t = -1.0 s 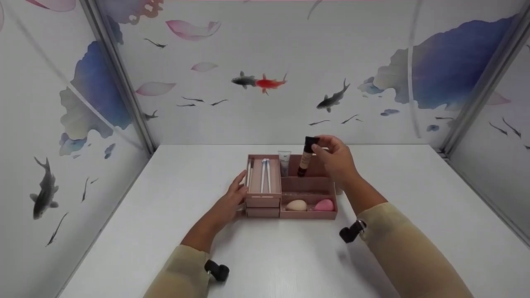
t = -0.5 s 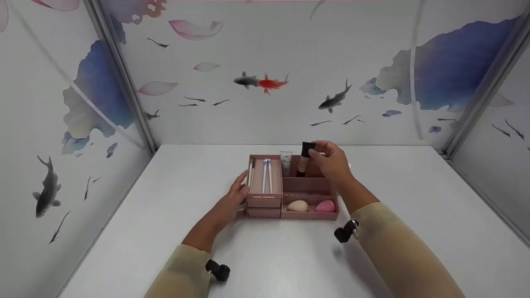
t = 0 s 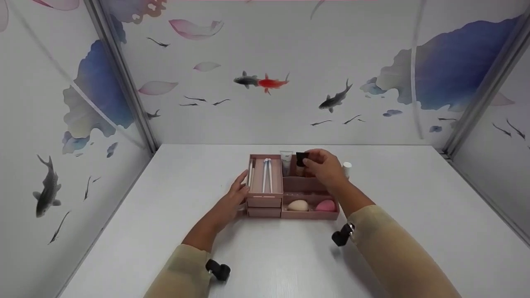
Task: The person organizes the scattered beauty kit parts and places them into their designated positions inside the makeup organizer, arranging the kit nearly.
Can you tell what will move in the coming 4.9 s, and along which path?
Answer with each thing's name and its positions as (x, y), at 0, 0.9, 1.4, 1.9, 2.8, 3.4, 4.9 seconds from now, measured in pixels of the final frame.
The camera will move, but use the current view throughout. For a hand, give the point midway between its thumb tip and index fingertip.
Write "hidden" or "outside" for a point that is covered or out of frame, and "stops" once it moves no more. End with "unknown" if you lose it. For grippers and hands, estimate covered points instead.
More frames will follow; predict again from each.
right hand: (308, 159) (321, 158) (335, 164) (354, 161) (351, 169) (349, 170) (345, 155)

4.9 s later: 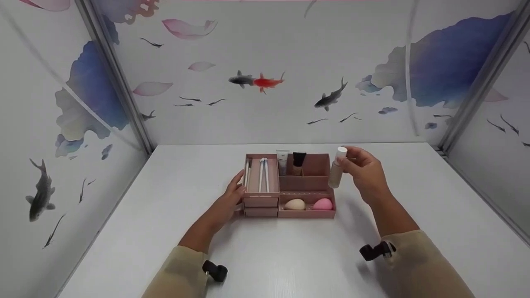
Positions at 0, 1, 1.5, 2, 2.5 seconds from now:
small beige bottle with white cap: (337, 167) (318, 156) (316, 162) (315, 167) (315, 168)
right hand: (341, 153) (322, 146) (320, 151) (319, 161) (318, 162)

